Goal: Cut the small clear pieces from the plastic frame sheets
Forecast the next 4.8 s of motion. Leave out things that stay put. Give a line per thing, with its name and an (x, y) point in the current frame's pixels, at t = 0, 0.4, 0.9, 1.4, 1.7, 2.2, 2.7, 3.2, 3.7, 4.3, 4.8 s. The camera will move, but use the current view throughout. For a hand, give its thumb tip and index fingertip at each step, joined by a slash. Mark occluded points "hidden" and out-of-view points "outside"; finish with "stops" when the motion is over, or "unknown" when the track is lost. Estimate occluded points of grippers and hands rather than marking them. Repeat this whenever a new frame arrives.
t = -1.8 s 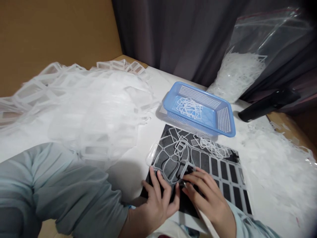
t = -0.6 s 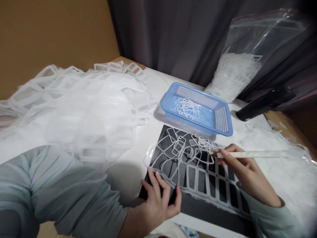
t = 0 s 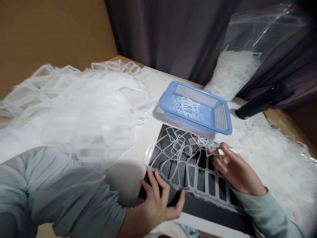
flat white craft knife: (242, 151) (251, 160) (220, 181) (223, 206) (205, 221) (207, 210) (219, 207) (225, 176) (221, 164) (221, 162) (218, 161)
translucent plastic frame sheet: (198, 173) (198, 174) (197, 166) (197, 166) (197, 169) (197, 164) (197, 163) (195, 159) (191, 167) (195, 167) (194, 170)
left hand: (175, 202)/(183, 191) (174, 202)/(190, 193) (172, 198)/(188, 188) (173, 201)/(182, 186) (173, 204)/(179, 188) (171, 200)/(181, 184) (176, 216)/(185, 199) (175, 209)/(178, 193) (178, 209)/(183, 191) (194, 172)/(186, 166) (185, 174)/(185, 177)
right hand: (223, 146)/(222, 153) (216, 150)/(217, 153) (193, 183)/(194, 190) (193, 188)/(189, 191) (191, 196)/(187, 195) (193, 185)/(189, 184) (196, 182)/(190, 181) (196, 175)/(196, 183) (203, 167)/(202, 177) (203, 164)/(205, 172) (206, 162)/(207, 170)

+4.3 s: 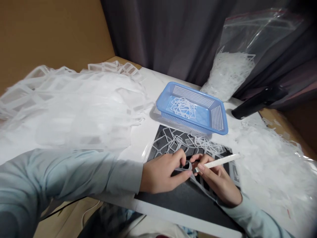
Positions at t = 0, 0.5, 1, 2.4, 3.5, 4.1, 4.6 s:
flat white craft knife: (217, 163) (214, 161) (217, 164) (266, 152) (223, 179) (220, 194) (221, 162)
translucent plastic frame sheet: (191, 168) (190, 171) (190, 173) (198, 173) (197, 162) (198, 163) (194, 170)
left hand: (190, 173)/(183, 167) (182, 175)/(181, 177) (183, 175)/(182, 179) (179, 185)/(177, 184) (179, 180)/(176, 178) (182, 176)/(175, 174) (176, 177)/(175, 175)
right hand: (199, 164)/(201, 172) (202, 162)/(203, 170) (197, 168)/(199, 175) (285, 148)/(273, 145) (193, 177)/(196, 186) (190, 183)/(187, 187) (208, 165)/(210, 174)

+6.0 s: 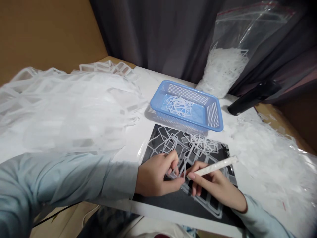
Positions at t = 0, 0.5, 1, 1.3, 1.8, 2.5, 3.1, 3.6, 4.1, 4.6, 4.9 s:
flat white craft knife: (213, 168) (214, 170) (216, 174) (215, 171) (215, 172) (218, 180) (220, 185) (215, 168) (210, 169) (238, 155) (268, 150)
translucent plastic frame sheet: (186, 169) (185, 169) (185, 166) (184, 166) (185, 167) (186, 167) (186, 166) (187, 171) (187, 173) (196, 175) (195, 174)
left hand: (181, 181)/(173, 171) (174, 175)/(172, 171) (175, 175)/(172, 173) (175, 173)/(172, 174) (175, 175)/(173, 175) (176, 178)/(171, 175) (176, 178)/(169, 175) (175, 181)/(169, 179) (172, 185)/(168, 183) (170, 182)/(167, 180) (169, 185)/(169, 181)
right hand: (189, 175)/(190, 181) (188, 175)/(188, 182) (188, 176)/(187, 182) (189, 172)/(190, 180) (188, 174)/(188, 182) (187, 177)/(187, 188) (189, 178)/(188, 186) (194, 177)/(199, 184) (203, 176)/(206, 179) (249, 143)/(247, 146) (249, 141)/(246, 147)

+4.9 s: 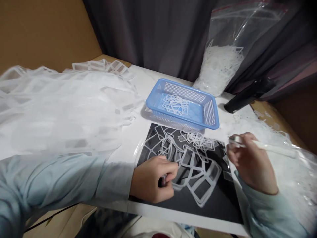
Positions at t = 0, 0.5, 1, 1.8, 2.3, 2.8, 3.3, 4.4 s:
flat white craft knife: (263, 147) (220, 167) (217, 167) (201, 208) (210, 202) (270, 166) (253, 146) (216, 154)
translucent plastic frame sheet: (191, 173) (187, 175) (188, 178) (183, 172) (184, 174) (192, 174) (192, 175) (192, 178)
small clear plastic piece: hidden hidden hidden hidden hidden (218, 145) (208, 144) hidden
left hand: (166, 184)/(165, 180) (173, 189)/(179, 187) (173, 176)/(186, 174) (172, 179)/(182, 171) (173, 178)/(179, 174) (172, 180)/(181, 174) (171, 180)/(180, 177) (178, 186)/(191, 175)
right hand: (244, 138)/(241, 144) (192, 163)/(188, 165) (191, 166)/(191, 172) (190, 178)/(185, 179) (190, 170)/(188, 174) (236, 141)/(234, 141) (228, 139)/(225, 146) (204, 154)/(206, 165)

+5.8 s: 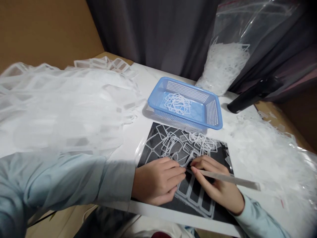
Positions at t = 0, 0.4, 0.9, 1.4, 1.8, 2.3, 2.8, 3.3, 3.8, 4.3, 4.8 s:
flat white craft knife: (225, 178) (208, 207) (224, 184) (205, 209) (206, 204) (290, 165) (237, 166) (222, 174) (206, 209) (267, 169) (231, 171)
translucent plastic frame sheet: (190, 180) (187, 179) (189, 179) (187, 179) (188, 177) (192, 176) (191, 176) (188, 177) (183, 178) (188, 177) (186, 181)
left hand: (178, 187)/(189, 177) (178, 187)/(186, 180) (177, 186)/(185, 181) (178, 186)/(183, 181) (177, 185)/(183, 180) (177, 185)/(182, 181) (179, 187)/(188, 177) (178, 185)/(184, 178) (178, 186)/(185, 178) (178, 185)/(185, 178) (177, 191)/(190, 184)
right hand: (195, 170)/(193, 175) (193, 177)/(189, 177) (194, 172)/(192, 175) (193, 177)/(188, 175) (193, 173)/(190, 172) (259, 141)/(255, 141) (204, 163)/(208, 172) (194, 171)/(196, 178) (192, 180)/(188, 179) (233, 149)/(232, 144) (201, 173)/(203, 179)

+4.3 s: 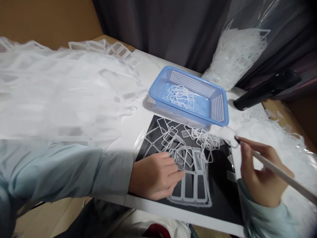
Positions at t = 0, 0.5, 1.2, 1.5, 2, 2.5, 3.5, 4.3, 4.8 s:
flat white craft knife: (277, 172) (235, 171) (237, 186) (236, 204) (273, 187) (241, 175) (298, 179) (235, 181) (226, 211)
left hand: (177, 182)/(185, 174) (176, 188)/(190, 181) (176, 189)/(192, 183) (176, 190)/(193, 183) (176, 189)/(192, 184) (176, 187)/(192, 182) (176, 188)/(192, 185) (176, 185)/(192, 180) (176, 186)/(188, 182)
right hand: (239, 147)/(238, 142) (202, 171)/(204, 177) (202, 175)/(198, 177) (201, 177)/(196, 178) (229, 152)/(228, 150) (205, 170)/(207, 178) (261, 154)/(261, 147) (199, 174)/(205, 185) (198, 180)/(196, 187)

